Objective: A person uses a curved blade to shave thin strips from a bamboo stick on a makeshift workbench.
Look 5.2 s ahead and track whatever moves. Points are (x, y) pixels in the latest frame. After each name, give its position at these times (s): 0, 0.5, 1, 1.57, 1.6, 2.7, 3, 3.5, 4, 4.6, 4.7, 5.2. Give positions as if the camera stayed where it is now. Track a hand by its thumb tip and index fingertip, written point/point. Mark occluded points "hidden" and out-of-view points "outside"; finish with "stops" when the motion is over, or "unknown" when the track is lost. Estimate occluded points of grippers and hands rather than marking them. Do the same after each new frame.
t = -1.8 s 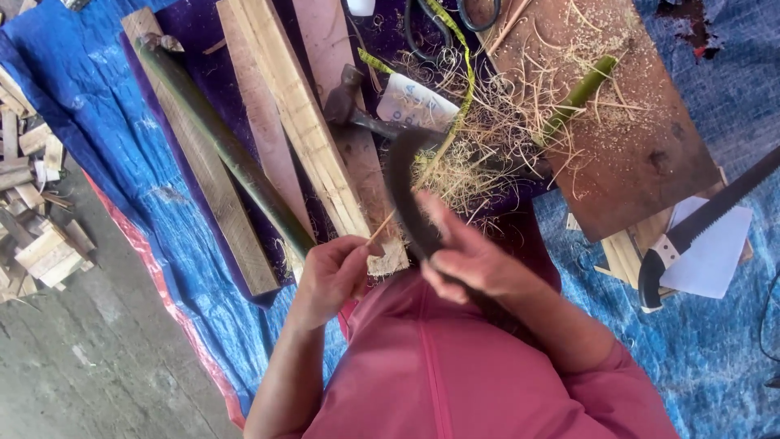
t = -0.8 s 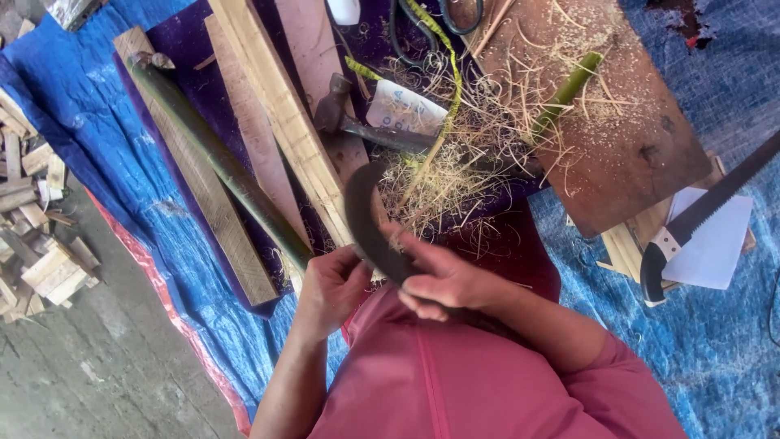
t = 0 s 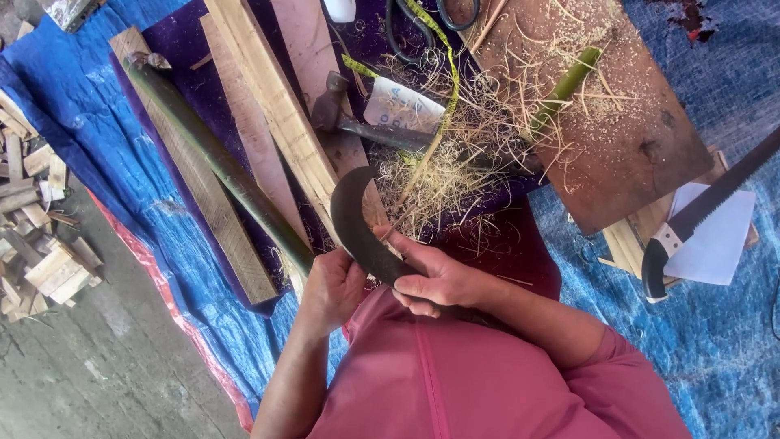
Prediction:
curved billhook knife: (409, 278) (421, 275) (422, 273) (409, 275) (417, 271) (435, 250) (413, 277) (503, 238) (486, 253) (492, 220) (472, 217) (411, 240)
thin whittled bamboo stick: (383, 237) (384, 228) (381, 220) (388, 232) (388, 230) (377, 236) (385, 231) (367, 212) (366, 190) (394, 182) (373, 194) (355, 209)
left hand: (362, 259)/(378, 266) (361, 250)/(380, 240) (359, 251)/(378, 252) (377, 245)/(389, 250) (371, 250)/(385, 251) (358, 252)/(371, 243) (363, 251)/(375, 247) (361, 240)/(376, 247) (388, 205)/(397, 197) (335, 214)/(353, 185) (313, 214)/(330, 175) (341, 232)/(359, 224)
right hand: (400, 282)/(372, 236) (404, 270)/(390, 203) (407, 274)/(383, 211) (397, 279)/(369, 224) (407, 268)/(380, 215) (423, 246)/(399, 204) (406, 273)/(378, 222) (496, 210)/(459, 162) (481, 233)/(412, 209) (467, 184)/(435, 145) (444, 180)/(408, 143) (381, 221)/(354, 184)

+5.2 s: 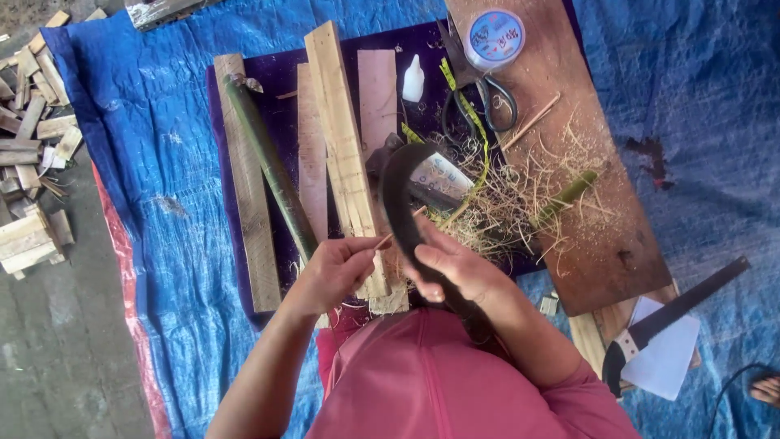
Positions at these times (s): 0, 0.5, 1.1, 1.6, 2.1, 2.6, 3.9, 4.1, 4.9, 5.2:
curved billhook knife: (431, 274) (401, 294) (437, 271) (437, 275) (432, 284) (438, 283) (388, 305) (368, 315) (382, 323) (385, 316)
thin whittled bamboo stick: (389, 238) (381, 240) (368, 244) (376, 251) (377, 250) (383, 249) (345, 240) (314, 255) (320, 256) (327, 250)
clump of fine bamboo shavings: (469, 234) (469, 234) (469, 234) (469, 234) (469, 234) (469, 234) (469, 234) (446, 248) (464, 248) (543, 320)
left hand: (373, 253)/(388, 251) (358, 257)/(368, 267) (341, 263)/(359, 260) (346, 267)/(366, 261) (357, 263)/(378, 255) (369, 256)/(393, 246) (327, 258)/(330, 274) (297, 279)/(305, 289) (304, 284)/(320, 289) (315, 278)/(337, 284)
right hand: (412, 251)/(393, 217) (384, 274)/(365, 233) (415, 247)/(400, 208) (422, 250)/(405, 216) (419, 264)/(401, 226) (427, 263)/(408, 223) (435, 252)/(426, 210) (406, 281)/(402, 235) (451, 255)/(451, 253) (549, 321)/(549, 332)

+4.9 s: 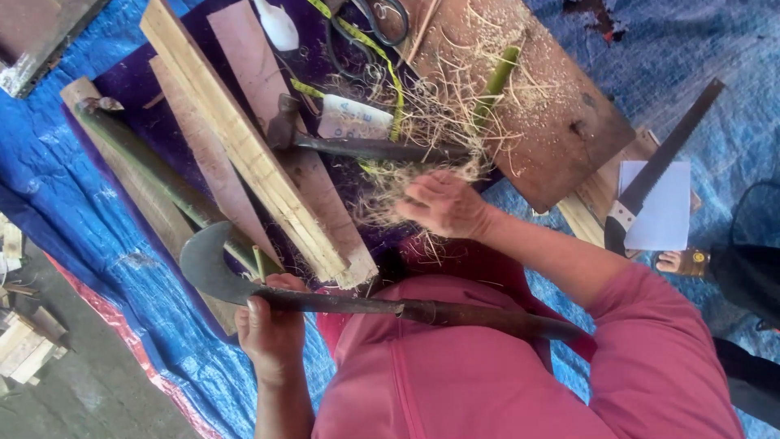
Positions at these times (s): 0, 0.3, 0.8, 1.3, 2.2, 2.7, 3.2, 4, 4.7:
thin whittled bamboo stick: (260, 266) (258, 257) (251, 265) (249, 299) (264, 296) (270, 288) (278, 292) (278, 276) (278, 288)
hammer: (346, 148) (346, 148) (346, 148) (345, 163) (345, 175) stops
white paper with blue letters: (356, 119) (356, 119) (356, 119) (356, 119) (371, 97) outside stops
yellow measuring tape: (399, 93) (399, 93) (399, 93) (399, 93) (399, 93) (399, 93) (359, 32) (333, 24) (333, 24)
thin pale bamboo stick: (423, 29) (423, 29) (423, 29) (423, 29) (423, 29) (423, 29) (423, 29) (423, 29) outside
clump of fine bamboo shavings: (408, 195) (513, 238) (519, 224) stops
tangle of coarse bamboo shavings: (441, 110) (441, 110) (441, 110) (441, 110) (441, 110) (441, 110) (441, 110) (461, 125) (446, 135)
left hand: (253, 300)/(275, 298) (255, 292)/(287, 288) (252, 296)/(280, 291) (250, 329)/(266, 317) (260, 323)/(281, 310) (263, 320)/(287, 305) (269, 320)/(300, 303) (274, 309)/(293, 306) (278, 322)/(283, 313)
right hand: (403, 207)/(401, 205) (527, 233)/(531, 244) (537, 144)/(524, 126) (411, 200)/(391, 160) (403, 70)/(405, 77) (394, 81)/(382, 59) (387, 53)/(392, 59) (429, 167)/(419, 156) outside

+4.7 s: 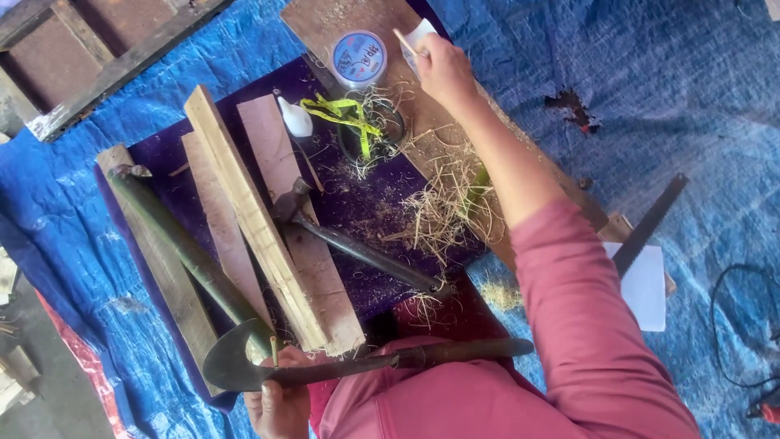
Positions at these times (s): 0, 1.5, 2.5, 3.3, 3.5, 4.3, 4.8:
curved billhook knife: (351, 367) (359, 364) (375, 354) (372, 362) (383, 349) (377, 352) (374, 350)
thin whittled bamboo stick: (274, 352) (293, 351) (316, 337) (313, 350) (328, 331) (319, 340) (319, 336)
short split green bamboo piece: (477, 189) (477, 189) (477, 189) (477, 189) (477, 189) (450, 101) (552, 288)
thin pale bamboo stick: (412, 49) (423, 80) stops
tangle of coarse bamboo shavings: (441, 213) (441, 213) (522, 305) stops
left hand: (271, 387)/(276, 378) (285, 380)/(300, 368) (310, 365)/(320, 366) (308, 374)/(320, 377) (318, 358)/(326, 353) (310, 366)/(307, 343) (294, 352)/(310, 351)
right hand: (423, 60)/(424, 61) (413, 115)/(394, 108) (534, 310)/(529, 314) (531, 274)/(530, 283) (576, 298)/(564, 278) (470, 98)/(460, 95) (566, 296)/(555, 293)

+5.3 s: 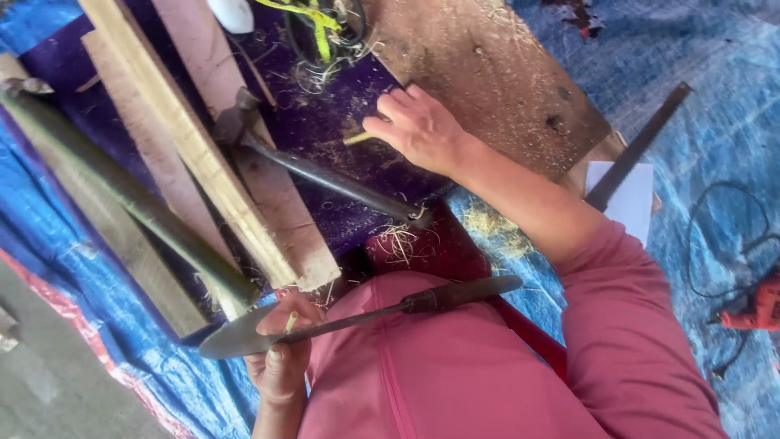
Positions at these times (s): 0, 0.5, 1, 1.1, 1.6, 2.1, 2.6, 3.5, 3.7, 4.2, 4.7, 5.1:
curved billhook knife: (349, 321) (360, 312) (344, 304) (347, 301) (340, 299) (356, 299) (350, 304) (351, 301) (355, 308) (336, 324) (343, 318) (344, 317)
thin whittled bamboo stick: (289, 326) (307, 307) (282, 299) (287, 297) (281, 294) (302, 294) (295, 299) (305, 293) (312, 297) (289, 320) (296, 312) (294, 315)
short split green bamboo piece: (375, 133) (456, 49) stops
narrow brown bamboo sliver: (257, 80) (257, 80) (257, 80) (257, 80) (257, 80) (257, 80) (257, 80) (257, 80) (257, 80) (258, 74) (308, 139) (308, 139)
left hand: (276, 347)/(289, 340) (287, 331)/(276, 303) (269, 328)/(266, 292) (273, 325)/(264, 291) (269, 323)/(256, 296) (287, 319)/(275, 287) (279, 324)/(277, 289) (286, 316)/(287, 280) (291, 326)/(286, 286) (272, 349)/(273, 305) (280, 344)/(278, 296) (277, 345)/(275, 299)
right hand: (380, 123)/(380, 129) (453, 66)/(447, 52) (351, 22)/outside (346, 21)/outside (503, 142)/(522, 162) (381, 42)/outside (358, 100)/(372, 109) (545, 246)/(542, 219) (400, 152)/(376, 135) (292, 84)/(273, 75) (273, 67)/(224, 48) (329, 104)/(323, 112)

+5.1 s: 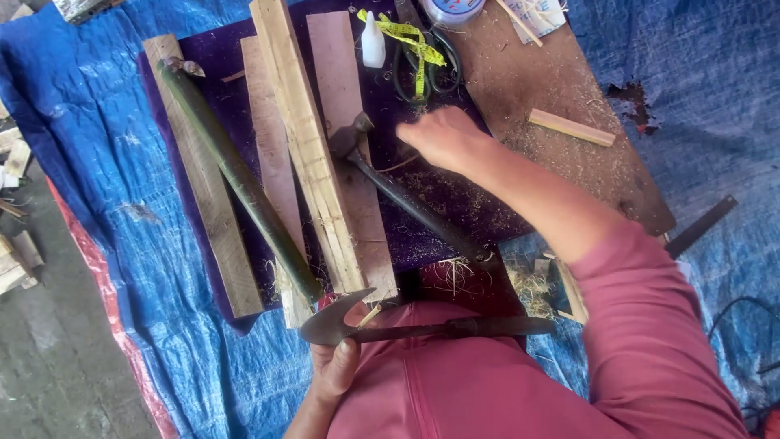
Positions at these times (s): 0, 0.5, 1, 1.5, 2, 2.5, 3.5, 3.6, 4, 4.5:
curved billhook knife: (414, 330) (420, 335) (438, 326) (425, 321) (426, 317) (425, 311) (432, 344) (444, 345) (432, 342) (426, 332)
thin whittled bamboo stick: (368, 317) (374, 323) (407, 307) (384, 302) (378, 299) (378, 292) (386, 347) (395, 353) (388, 339) (383, 332)
white paper with blue letters: (534, 16) (534, 16) (534, 16) (534, 16) outside (540, 24) stops
narrow brown bamboo sliver: (399, 165) (442, 178) hidden hidden hidden hidden hidden hidden hidden hidden
left hand: (350, 341)/(353, 298) (356, 345)/(348, 309) (379, 328)/(392, 306) (365, 327)/(367, 286) (364, 328)/(349, 285) (363, 313)/(361, 280) (375, 354)/(399, 349) (380, 357)/(404, 354) (371, 352)/(382, 356) (370, 342)/(387, 346)
right hand: (428, 137)/(421, 143) (465, 184)/(463, 189) (470, 183)/(466, 163) (474, 82)/(468, 97) (535, 18)/(530, 14) (668, 295)/(659, 278) (505, 289)/(498, 267) (513, 302)/(502, 286) (451, 156)/(457, 122) (469, 231)/(473, 233)

